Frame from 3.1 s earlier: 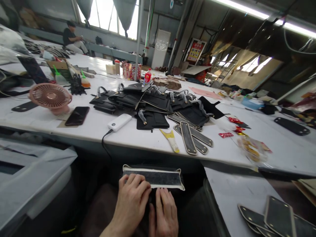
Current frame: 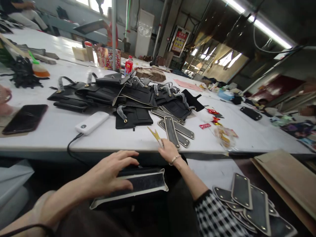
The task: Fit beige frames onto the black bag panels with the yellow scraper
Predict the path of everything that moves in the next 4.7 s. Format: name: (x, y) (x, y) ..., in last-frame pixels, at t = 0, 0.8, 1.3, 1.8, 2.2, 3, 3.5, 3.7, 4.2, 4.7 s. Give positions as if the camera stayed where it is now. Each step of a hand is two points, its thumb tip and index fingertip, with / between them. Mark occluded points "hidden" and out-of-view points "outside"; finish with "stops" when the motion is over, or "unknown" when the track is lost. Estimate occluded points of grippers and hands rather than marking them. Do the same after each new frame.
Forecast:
black bag with beige-edged base: (134, 188) (140, 183) (138, 181) (138, 182) (141, 182) (139, 184) (139, 182) stops
yellow scraper: (159, 139) hidden hidden hidden (175, 207) (170, 202) (168, 201) (166, 201) (164, 198) (164, 198)
left hand: (132, 186)/(139, 166) (181, 176)/(174, 183) (183, 182)/(168, 188) (161, 189)/(171, 188) (162, 190)/(174, 189) (163, 188)/(177, 179) (162, 187)/(178, 176) (162, 186)/(178, 176) (162, 186)/(179, 174) (162, 183)/(181, 170)

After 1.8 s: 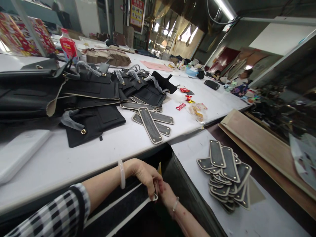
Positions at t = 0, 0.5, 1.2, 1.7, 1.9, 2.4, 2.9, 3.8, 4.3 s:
black bag with beige-edged base: (118, 213) (124, 208) (122, 212) (121, 208) (122, 208) (122, 208) (119, 210) (108, 226) (111, 224)
yellow scraper: hidden (170, 214) (164, 210) (161, 209) (159, 210) (156, 208) (156, 209) (145, 214) (163, 191)
left hand: (150, 206)/(161, 194) (151, 206)/(165, 189) (152, 201)/(166, 177) (152, 200)/(166, 173) (151, 198)/(166, 172) (151, 198)/(167, 170) (150, 195)/(167, 165) (151, 174)/(153, 170) (147, 180)/(149, 176)

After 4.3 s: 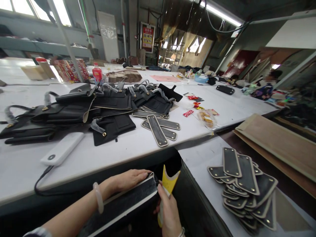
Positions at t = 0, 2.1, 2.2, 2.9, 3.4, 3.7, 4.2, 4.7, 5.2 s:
black bag with beige-edged base: (121, 207) (129, 205) (128, 205) (129, 205) (127, 206) (128, 206) (128, 206) (128, 209) (120, 209)
yellow scraper: (167, 189) (154, 170) (173, 175) (160, 176) (160, 177) (160, 178) (162, 181) (159, 190) (160, 166)
left hand: (150, 174)/(154, 173) (147, 178)/(151, 183) (148, 177)/(152, 182) (147, 177)/(151, 163) (147, 177)/(153, 172) (147, 177)/(152, 175) (148, 175)/(150, 180) (148, 182)/(152, 181) (70, 203)/(85, 191)
right hand: (159, 182)/(156, 182) (154, 169)/(157, 177) (164, 171)/(169, 190) (153, 162)/(160, 169) (152, 163)/(159, 168) (152, 163)/(159, 169) (153, 166)/(160, 172) (151, 172)/(158, 179) (157, 155)/(163, 168)

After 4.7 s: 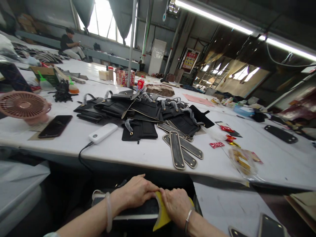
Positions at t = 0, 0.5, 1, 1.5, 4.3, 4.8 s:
black bag with beige-edged base: (131, 212) (127, 206) (126, 205) (117, 203) hidden hidden
yellow scraper: (163, 212) (173, 187) (154, 188) (136, 189) (96, 183) (96, 185)
left hand: (157, 196)/(161, 198) (99, 176)/(107, 173) (89, 193)/(105, 187) (87, 193)/(104, 192) unknown
right hand: (162, 188)/(165, 200) (172, 173)/(174, 191) unknown

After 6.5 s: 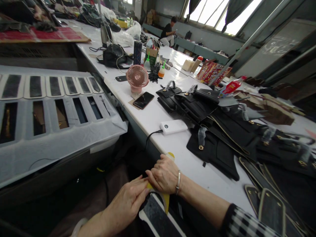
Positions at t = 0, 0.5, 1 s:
black bag with beige-edged base: (161, 221) (164, 224) outside
yellow scraper: (163, 188) (164, 195) (161, 204)
left hand: (152, 188)/(158, 198) (151, 191)/(158, 196) (149, 180)/(158, 189)
right hand: (147, 172)/(156, 179) (150, 174)/(157, 183) (154, 183)/(161, 198)

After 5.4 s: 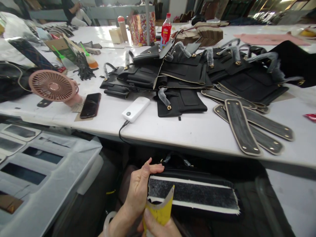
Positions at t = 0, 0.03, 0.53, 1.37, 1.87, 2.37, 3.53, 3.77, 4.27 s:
black bag with beige-edged base: (193, 195) (193, 194) (195, 192) (198, 205) (181, 211) (182, 202) (189, 199) (191, 202) (184, 197)
yellow scraper: hidden hidden hidden (161, 217) (224, 178) (214, 126) (217, 131) stops
left hand: (148, 163)/(163, 172) (148, 163)/(163, 171) (153, 163)/(163, 171) (161, 166)/(163, 175) (137, 203)/(142, 179) (144, 210)/(146, 177) (141, 192)/(147, 172) (146, 178)/(155, 168) (152, 172)/(157, 166)

